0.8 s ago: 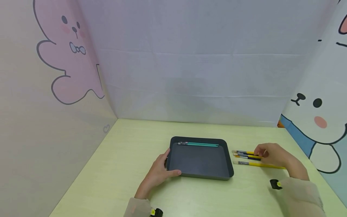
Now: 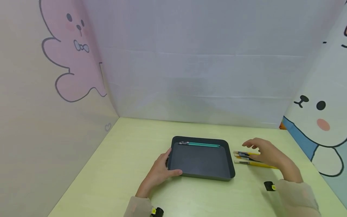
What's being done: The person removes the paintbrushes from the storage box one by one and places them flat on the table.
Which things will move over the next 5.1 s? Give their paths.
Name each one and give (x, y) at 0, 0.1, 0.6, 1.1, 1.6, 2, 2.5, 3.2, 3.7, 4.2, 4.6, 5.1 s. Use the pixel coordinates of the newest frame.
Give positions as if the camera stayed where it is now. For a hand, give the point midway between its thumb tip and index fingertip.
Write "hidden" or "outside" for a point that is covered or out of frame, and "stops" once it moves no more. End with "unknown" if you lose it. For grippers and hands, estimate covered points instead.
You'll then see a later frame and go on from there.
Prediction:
teal paintbrush: (200, 145) (200, 145) (200, 145) (200, 145) (200, 145) (200, 145) (200, 145) (200, 145) (193, 145) (196, 147) (198, 147) (199, 149)
right hand: (245, 152) (243, 151) (230, 144) (216, 142) (204, 141) (198, 143) (196, 146) (195, 149) (195, 150) (196, 151) stops

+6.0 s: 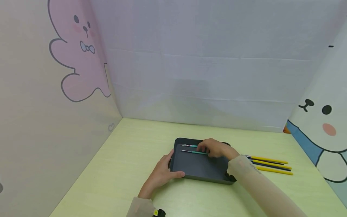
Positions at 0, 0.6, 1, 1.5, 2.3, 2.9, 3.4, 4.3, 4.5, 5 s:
teal paintbrush: (203, 153) (204, 154) (207, 151) (219, 150) (244, 154) (260, 161) (266, 170) stops
right hand: (202, 153) (203, 153) (206, 149) (219, 149) (243, 155) (260, 163) (266, 170) stops

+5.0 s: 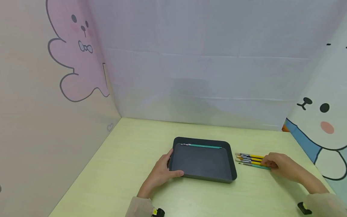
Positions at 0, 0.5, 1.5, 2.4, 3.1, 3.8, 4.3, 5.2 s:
right hand: (265, 168) (262, 164) (235, 149) (213, 145) (203, 147) (200, 149) (198, 150) (197, 154)

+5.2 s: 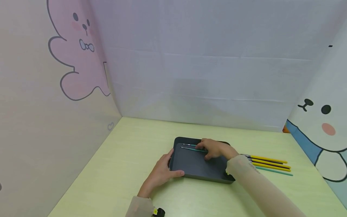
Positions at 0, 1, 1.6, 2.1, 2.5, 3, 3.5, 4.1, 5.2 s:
thin teal paintbrush: (201, 151) (202, 152) (202, 152) (205, 151) (214, 149) (225, 150) (244, 155) (262, 162) (267, 170)
right hand: (199, 154) (200, 153) (201, 153) (204, 151) (212, 149) (225, 150) (241, 157) (260, 164) (266, 171)

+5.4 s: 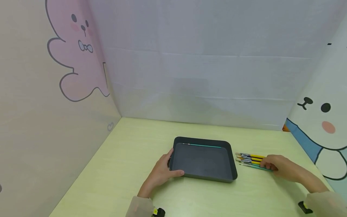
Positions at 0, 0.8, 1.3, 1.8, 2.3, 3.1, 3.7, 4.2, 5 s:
right hand: (265, 170) (262, 164) (248, 156) (234, 149) (222, 145) (206, 146) (202, 149) (200, 150) (199, 153)

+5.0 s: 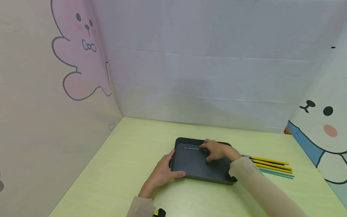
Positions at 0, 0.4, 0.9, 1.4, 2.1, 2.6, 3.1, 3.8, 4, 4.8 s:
fine-tipped teal paintbrush: (203, 149) (204, 151) (204, 153) (205, 154) (208, 154) (216, 150) (229, 154) (251, 160) (258, 163) (269, 171)
right hand: (201, 154) (201, 155) (203, 155) (204, 154) (208, 153) (217, 151) (230, 154) (251, 162) (257, 165) (267, 171)

